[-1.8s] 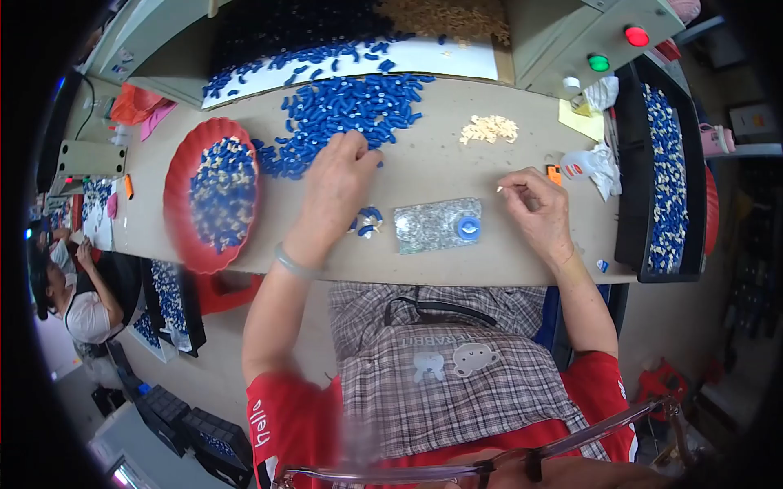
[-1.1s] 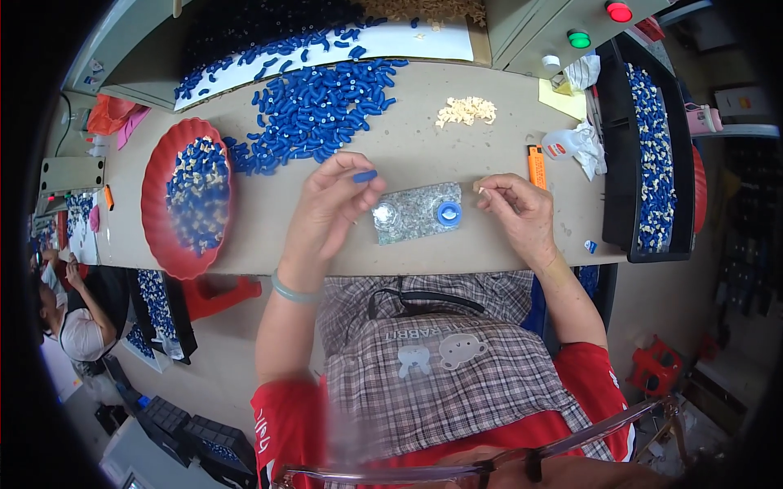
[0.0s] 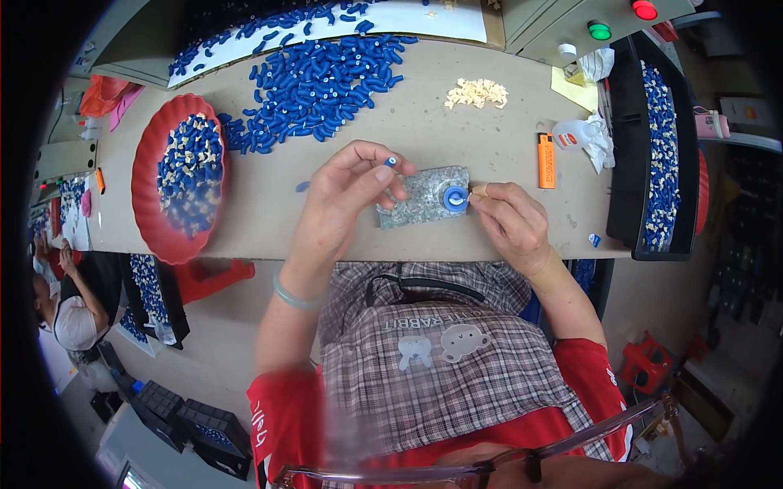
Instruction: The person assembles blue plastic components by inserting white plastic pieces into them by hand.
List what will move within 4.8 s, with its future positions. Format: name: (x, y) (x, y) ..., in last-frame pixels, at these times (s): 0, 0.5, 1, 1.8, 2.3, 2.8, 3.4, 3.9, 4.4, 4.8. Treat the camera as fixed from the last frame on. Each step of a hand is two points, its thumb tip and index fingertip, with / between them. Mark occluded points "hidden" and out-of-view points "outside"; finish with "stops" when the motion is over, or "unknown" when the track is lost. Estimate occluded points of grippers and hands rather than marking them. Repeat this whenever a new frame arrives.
blue curved plastic component: (391, 161) (401, 177) (443, 202) (448, 206) (447, 205) (272, 198) hidden hidden hidden hidden
small white plastic piece: (466, 200) (464, 197) (471, 192) (457, 203) (455, 201) (283, 190) hidden hidden hidden hidden
small white plastic piece: hidden hidden hidden hidden hidden hidden (503, 127) (498, 142) (491, 159) (492, 167)
left hand: (385, 163)/(395, 159) (398, 182)/(406, 173) (441, 209)/(448, 198) (445, 214)/(447, 203) (441, 210)/(444, 200) (274, 200)/(274, 190) (297, 160)/(304, 142) (327, 136)/(330, 130) (321, 132)/(333, 125) (326, 130)/(333, 120)
right hand: (478, 204)/(478, 196) (477, 213)/(474, 203) (476, 197)/(479, 189) (466, 210)/(465, 200) (464, 214)/(462, 202) (509, 123)/(506, 115) (505, 122)/(508, 122) (500, 143)/(494, 133) (496, 159)/(492, 157) (494, 167)/(495, 161)

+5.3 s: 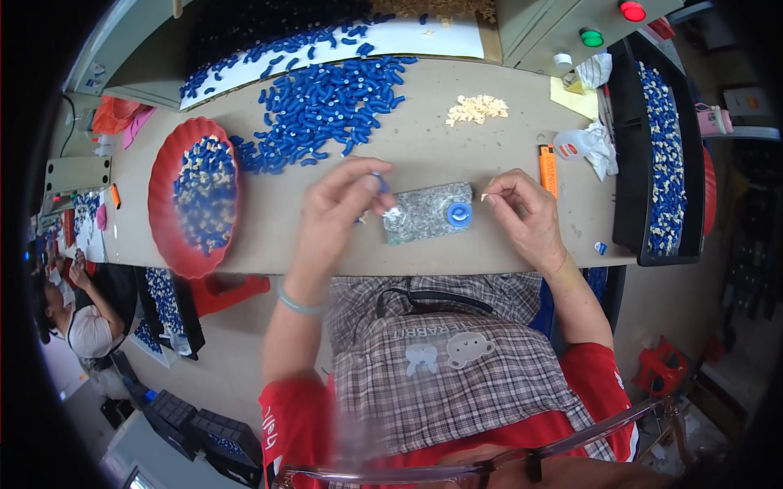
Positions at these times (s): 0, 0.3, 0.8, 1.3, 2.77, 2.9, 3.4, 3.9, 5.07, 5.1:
blue curved plastic component: (380, 183) (414, 197) (402, 194) (385, 182) (439, 217) (441, 217) (451, 223) (448, 223) hidden hidden
small white plastic piece: (483, 197) (478, 205) (467, 213) (466, 215) (472, 208) (474, 206) (461, 218) (453, 221) (325, 233) (323, 231)
left hand: (372, 180)/(386, 170) (403, 199)/(415, 185) (402, 197)/(408, 181) (384, 185)/(388, 168) (437, 223)/(444, 206) (440, 224)/(446, 208) (449, 229)/(451, 218) (448, 231)/(446, 220) (317, 238)/(321, 227) (314, 237)/(318, 226)
right hand: (489, 198)/(490, 189) (487, 206)/(487, 199) (480, 214)/(481, 210) (480, 221)/(481, 217) (485, 218)/(484, 211) (488, 211)/(486, 206) (472, 221)/(472, 216) (464, 230)/(464, 222) (454, 129)/(454, 123) (454, 128)/(453, 123)

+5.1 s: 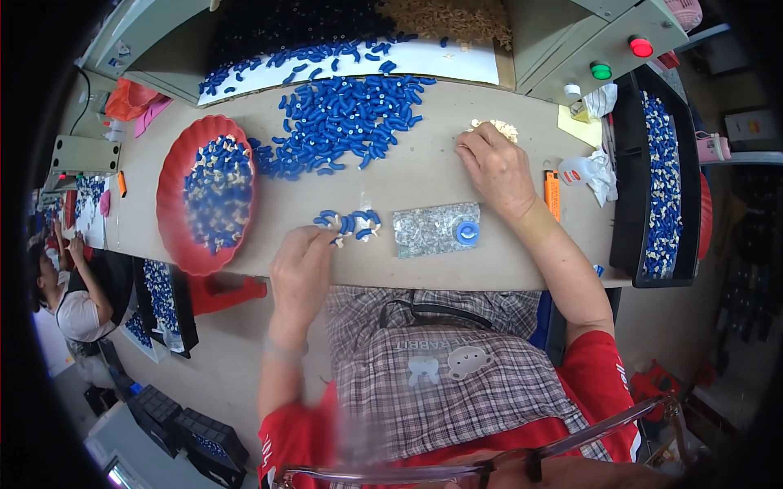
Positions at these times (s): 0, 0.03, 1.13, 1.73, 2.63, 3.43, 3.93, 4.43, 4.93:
blue curved plastic component: hidden hidden hidden (373, 194) (393, 197) (422, 204) (440, 209) (450, 223) (430, 214)
small white plastic piece: hidden hidden hidden hidden hidden (469, 193) (462, 213) (469, 223) (476, 232)
left hand: (327, 247)/(333, 235) (324, 245)/(329, 234) (366, 169)/(365, 157) (385, 199)/(390, 192) (398, 208)/(403, 183) (439, 202)/(453, 185) (450, 216)/(450, 208) (459, 228)/(459, 222) (431, 223)/(446, 202)
right hand: (466, 150)/(466, 145) (465, 150)/(465, 145) (468, 163)/(469, 156) (470, 162)/(467, 152) (471, 160)/(469, 154) (470, 192)/(481, 169) (467, 232)/(470, 210) (476, 226)/(479, 221) (485, 234)/(489, 233)

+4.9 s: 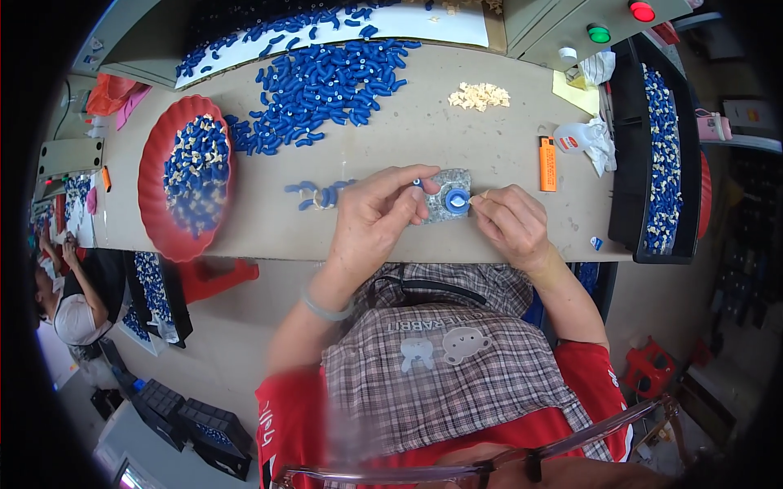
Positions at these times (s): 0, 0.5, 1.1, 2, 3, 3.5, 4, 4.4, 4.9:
blue curved plastic component: (417, 182) (431, 192) (437, 198) (449, 204) (447, 209) (383, 194) (281, 190) hidden hidden
small white plastic piece: (467, 202) (468, 203) (467, 201) (461, 200) (453, 206) (394, 193) hidden hidden hidden
left hand: (418, 192)/(434, 169) (428, 197)/(434, 181) (435, 203)/(440, 189) (448, 211)/(450, 199) (447, 215)/(445, 208) (382, 197)/(385, 186) (275, 197)/(276, 182) (322, 135)/(334, 123) (350, 123)/(354, 114)
right hand: (477, 203)/(482, 203) (480, 216)/(476, 205) (479, 214)/(475, 203) (468, 204)/(472, 198) (460, 216)/(463, 208) (477, 175)/(475, 164) (483, 115)/(484, 109) (492, 119)/(491, 114) (492, 151)/(485, 144)

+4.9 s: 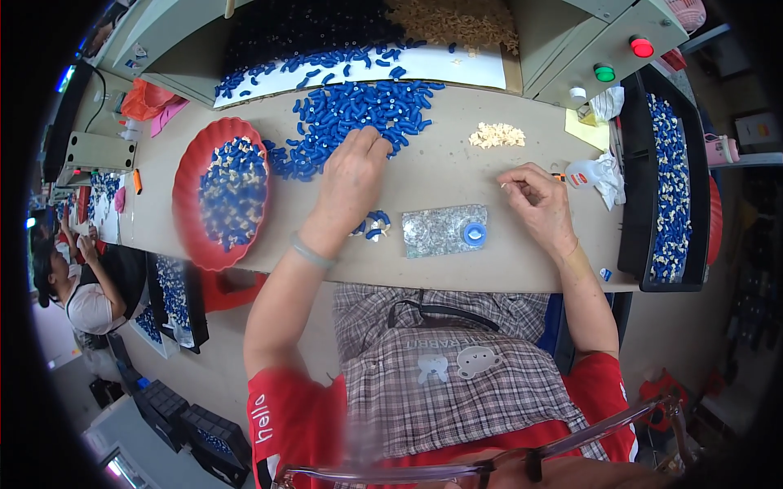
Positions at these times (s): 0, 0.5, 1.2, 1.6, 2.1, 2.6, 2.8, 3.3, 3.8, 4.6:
blue curved plastic component: hidden hidden (412, 205) (419, 217) (440, 233) (465, 248) (466, 248) (464, 249) stops
small white plastic piece: (503, 185) (499, 197) (487, 230) (483, 236) (484, 235) (476, 241) (473, 242) (468, 245) (465, 237) (457, 231)
left hand: (379, 157)/(383, 150) (379, 156)/(389, 147) (417, 215)/(428, 195) (415, 222)/(421, 208) (438, 237)/(448, 225) (462, 252)/(468, 239) (463, 254)/(468, 243) (462, 253)/(467, 246) (458, 245)/(468, 231) (454, 239)/(471, 223)
right hand: (508, 187)/(502, 181) (504, 200)/(497, 191) (495, 232)/(495, 223) (494, 239)/(491, 233) (496, 240)/(491, 235) (481, 247)/(481, 239) (480, 249)/(478, 240) (476, 254)/(474, 246) (481, 247)/(478, 230) (481, 235)/(476, 222)

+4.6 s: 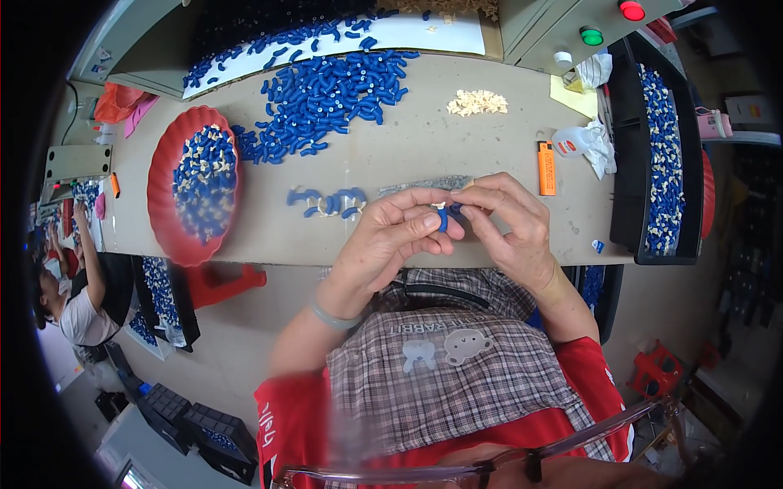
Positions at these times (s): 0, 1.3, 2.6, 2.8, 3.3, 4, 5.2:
blue curved plastic component: hidden hidden (441, 150) (436, 149) (414, 160) (420, 176) (417, 180)
small white plastic piece: hidden hidden hidden hidden (461, 163) (458, 173) (466, 208)
left hand: (434, 214)/(453, 196) (293, 183)/(304, 158) (431, 157)/(435, 142) (433, 157)/(438, 143) (436, 164)/(443, 160) (453, 174)/(451, 175) (404, 180)/(417, 173)
right hand: (464, 208)/(457, 194) (471, 137)/(474, 132) (455, 157)/(447, 143) (453, 158)/(449, 146) (468, 169)/(456, 152) (470, 180)/(469, 167) (480, 218)/(476, 206)

